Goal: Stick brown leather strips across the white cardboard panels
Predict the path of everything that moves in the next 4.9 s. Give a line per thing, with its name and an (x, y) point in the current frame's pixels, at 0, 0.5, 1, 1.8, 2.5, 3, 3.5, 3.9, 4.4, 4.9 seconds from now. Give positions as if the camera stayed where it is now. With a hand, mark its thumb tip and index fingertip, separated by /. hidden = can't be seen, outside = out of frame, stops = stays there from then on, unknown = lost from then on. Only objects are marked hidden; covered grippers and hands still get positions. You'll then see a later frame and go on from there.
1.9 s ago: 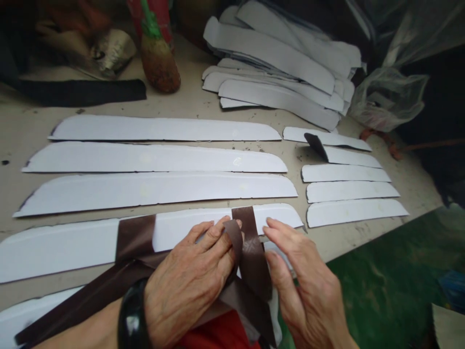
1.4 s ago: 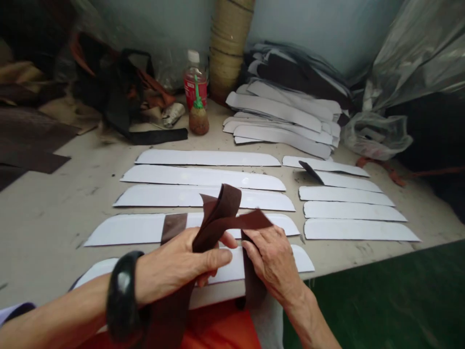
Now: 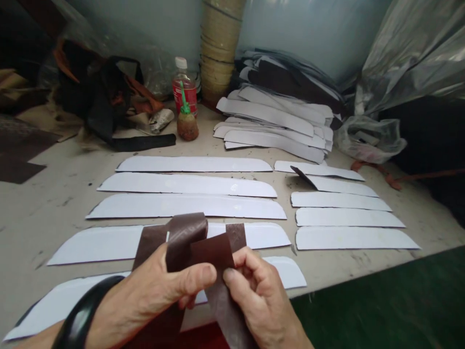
bunch of brown leather strips: (180, 257) (193, 226) (225, 245) (226, 250) (230, 252) (228, 254) (226, 248) (227, 249) (224, 255) (176, 281)
brown leather strip: (225, 289) (241, 255) (245, 239) (241, 233) (241, 233) (240, 229) (235, 229) (234, 230) (240, 245) (240, 245)
left hand: (217, 268)/(203, 285) (216, 226)/(211, 242) (217, 237)/(230, 230) (212, 230)/(237, 219) (212, 230)/(235, 221) (214, 232)/(236, 223) (216, 228)/(235, 219) (214, 229)/(234, 218) (204, 238)/(234, 223) (183, 257)/(196, 258)
right hand: (221, 272)/(220, 283) (246, 234)/(238, 229) (246, 223)/(243, 222) (246, 223)/(242, 220) (246, 223)/(239, 219) (246, 224)/(239, 219) (240, 214)/(233, 200) (240, 213)/(233, 199) (251, 209)/(240, 198) (239, 232)/(227, 219)

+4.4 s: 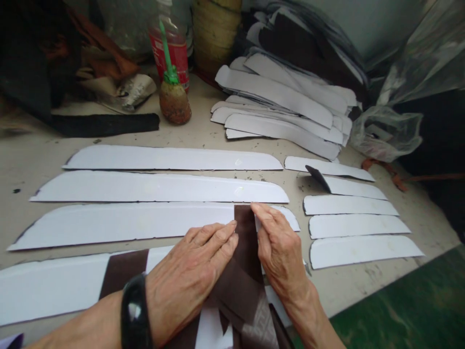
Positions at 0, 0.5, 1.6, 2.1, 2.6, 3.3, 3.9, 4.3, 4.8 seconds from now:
bunch of brown leather strips: (229, 291) outside hidden hidden outside (31, 330) (41, 320) (60, 313) (67, 308)
brown leather strip: hidden hidden (159, 325) outside (202, 275) (194, 275) (197, 277) (190, 280) (188, 280)
left hand: (200, 265)/(239, 241) outside/(192, 332) unknown
right hand: (262, 225)/(248, 209) (254, 272)/(236, 251) unknown

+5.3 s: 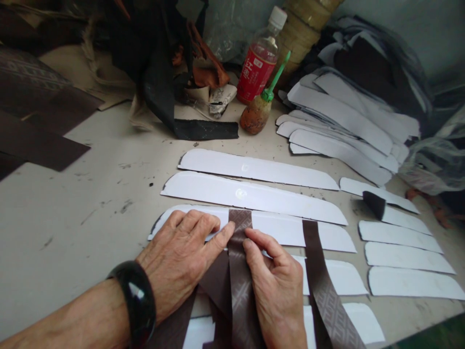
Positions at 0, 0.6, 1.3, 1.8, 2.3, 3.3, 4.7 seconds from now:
bunch of brown leather strips: (206, 286) (206, 283) (198, 282) outside hidden hidden (204, 256)
brown leather strip: (241, 278) (243, 280) (229, 275) (229, 275) (229, 275) (229, 275) hidden
left hand: (197, 244)/(232, 227) (196, 241)/(232, 226) (190, 248)/(229, 229) (189, 308)/(208, 289) unknown
right hand: (248, 241)/(243, 232) (248, 238)/(239, 233) (200, 301)/(230, 224) (220, 297)/(231, 239) unknown

